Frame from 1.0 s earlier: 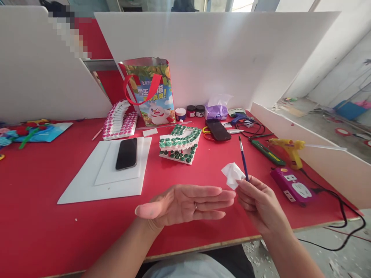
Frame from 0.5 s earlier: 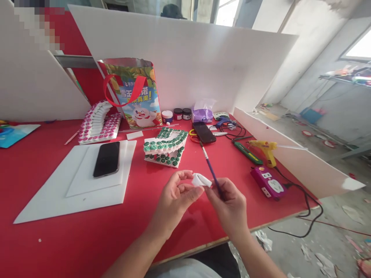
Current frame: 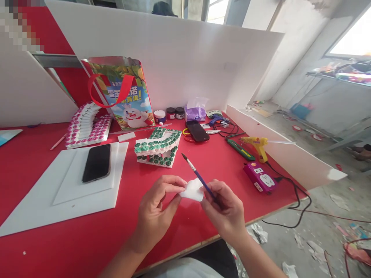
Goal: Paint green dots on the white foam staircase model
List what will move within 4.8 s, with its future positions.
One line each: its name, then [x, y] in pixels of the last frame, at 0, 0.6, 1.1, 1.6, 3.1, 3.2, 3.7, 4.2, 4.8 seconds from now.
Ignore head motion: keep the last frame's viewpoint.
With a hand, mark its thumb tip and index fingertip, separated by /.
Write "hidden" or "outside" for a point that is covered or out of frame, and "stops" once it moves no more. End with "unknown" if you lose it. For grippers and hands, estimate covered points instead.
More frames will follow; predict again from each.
blue paintbrush: [199, 177] [199, 162] [207, 166] [277, 157] hidden hidden hidden hidden hidden
foam staircase model with green dots: [158, 147] [158, 147] [158, 147] [158, 147] [158, 147] [158, 147] [158, 147] [162, 146] [149, 152]
left hand: [180, 193]/[185, 193] [181, 179]/[180, 177] [198, 196]/[196, 194] [178, 187]/[165, 203] [172, 183]/[160, 198] [171, 182]/[159, 196] [125, 154]/[121, 155] [149, 151]/[134, 142] [130, 156]/[110, 135]
right hand: [202, 196]/[202, 194] [200, 181]/[209, 190] [210, 185]/[218, 192] [300, 182]/[294, 174] [171, 110]/[168, 106] [174, 112]/[171, 107] [183, 142]/[185, 141] [188, 138]/[187, 144] [193, 135]/[185, 143]

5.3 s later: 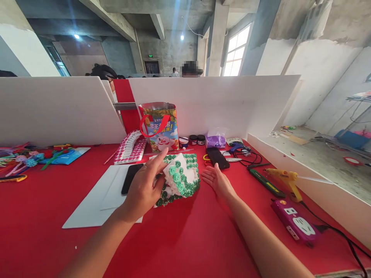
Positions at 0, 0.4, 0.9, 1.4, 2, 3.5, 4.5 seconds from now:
foam staircase model with green dots: [180, 178] [181, 185] [185, 194] [191, 198] [201, 185] [202, 169] [200, 167]
left hand: [163, 173]/[170, 149] [176, 156]/[175, 134] [178, 162]/[178, 144] [182, 165]/[182, 148] [161, 165]/[171, 175] [189, 208]/[200, 203] [147, 191]/[153, 189]
right hand: [215, 163]/[204, 166] [210, 165]/[199, 177] [200, 178]/[193, 183] [200, 183]/[193, 182] [206, 176]/[201, 173] [212, 169]/[211, 169] [213, 167]/[213, 167]

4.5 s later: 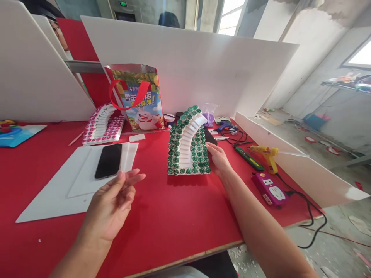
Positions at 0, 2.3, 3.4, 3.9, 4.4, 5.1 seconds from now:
foam staircase model with green dots: [188, 145] [176, 157] hidden [156, 153] [149, 153] [87, 158]
left hand: [126, 173]/[133, 171] [227, 224]/[237, 213] unknown
right hand: [202, 144]/[201, 145] [254, 222]/[243, 201] [186, 165]/[191, 152] [178, 166]/[174, 160] [177, 166]/[171, 161] [139, 169]/[137, 163]

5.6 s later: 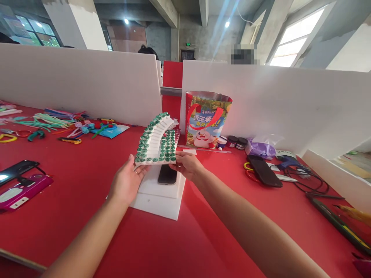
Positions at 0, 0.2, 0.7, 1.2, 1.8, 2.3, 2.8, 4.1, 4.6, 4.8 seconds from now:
foam staircase model with green dots: [157, 142] [158, 140] [155, 142] [159, 148] [159, 148] [159, 148] [159, 148] hidden [155, 167] [154, 167]
large white foam board: [159, 188] [159, 188] [159, 188] [157, 187] [169, 193] [202, 218] [230, 226] stops
small white foam board: [161, 181] [161, 181] [161, 181] [161, 179] [174, 183] [208, 203] [238, 215] stops
black smartphone with silver edge: [168, 174] [168, 174] [168, 174] [168, 170] [181, 175] [214, 196] [245, 208] stops
left hand: [137, 154]/[144, 154] [145, 156]/[145, 150] [145, 160]/[141, 151] [137, 164]/[127, 155] [148, 178]/[147, 175] [174, 202]/[176, 194] [183, 185]/[178, 170] unknown
right hand: [173, 159]/[171, 153] [170, 155]/[169, 150] [174, 161]/[171, 154] [171, 183]/[185, 164] [181, 204]/[192, 179] [220, 225]/[226, 199] [253, 233]/[260, 211] [262, 227]/[263, 211] stops

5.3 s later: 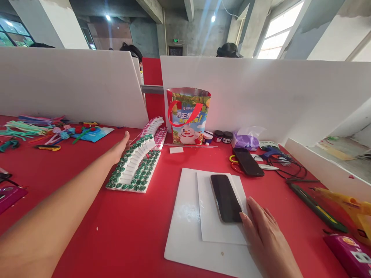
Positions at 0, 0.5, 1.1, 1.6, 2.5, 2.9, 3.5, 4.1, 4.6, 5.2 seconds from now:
left hand: [129, 130]/[134, 142] [124, 139]/[121, 140] [139, 190]/[113, 167] [204, 197]/[200, 204] [185, 180]/[178, 180] [184, 180]/[179, 181] [184, 183]/[180, 183] stops
right hand: [243, 214]/[244, 201] [244, 213]/[245, 201] [244, 213]/[246, 200] [238, 205]/[241, 191] [237, 180]/[239, 189] [237, 182]/[240, 191] stops

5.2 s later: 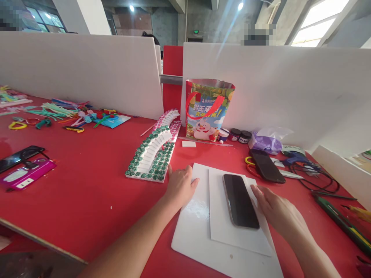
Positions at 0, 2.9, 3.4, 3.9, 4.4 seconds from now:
left hand: [195, 178]/[192, 179] [201, 178]/[201, 178] [201, 177]/[201, 179] [205, 178]/[204, 180] [207, 178]/[210, 180]

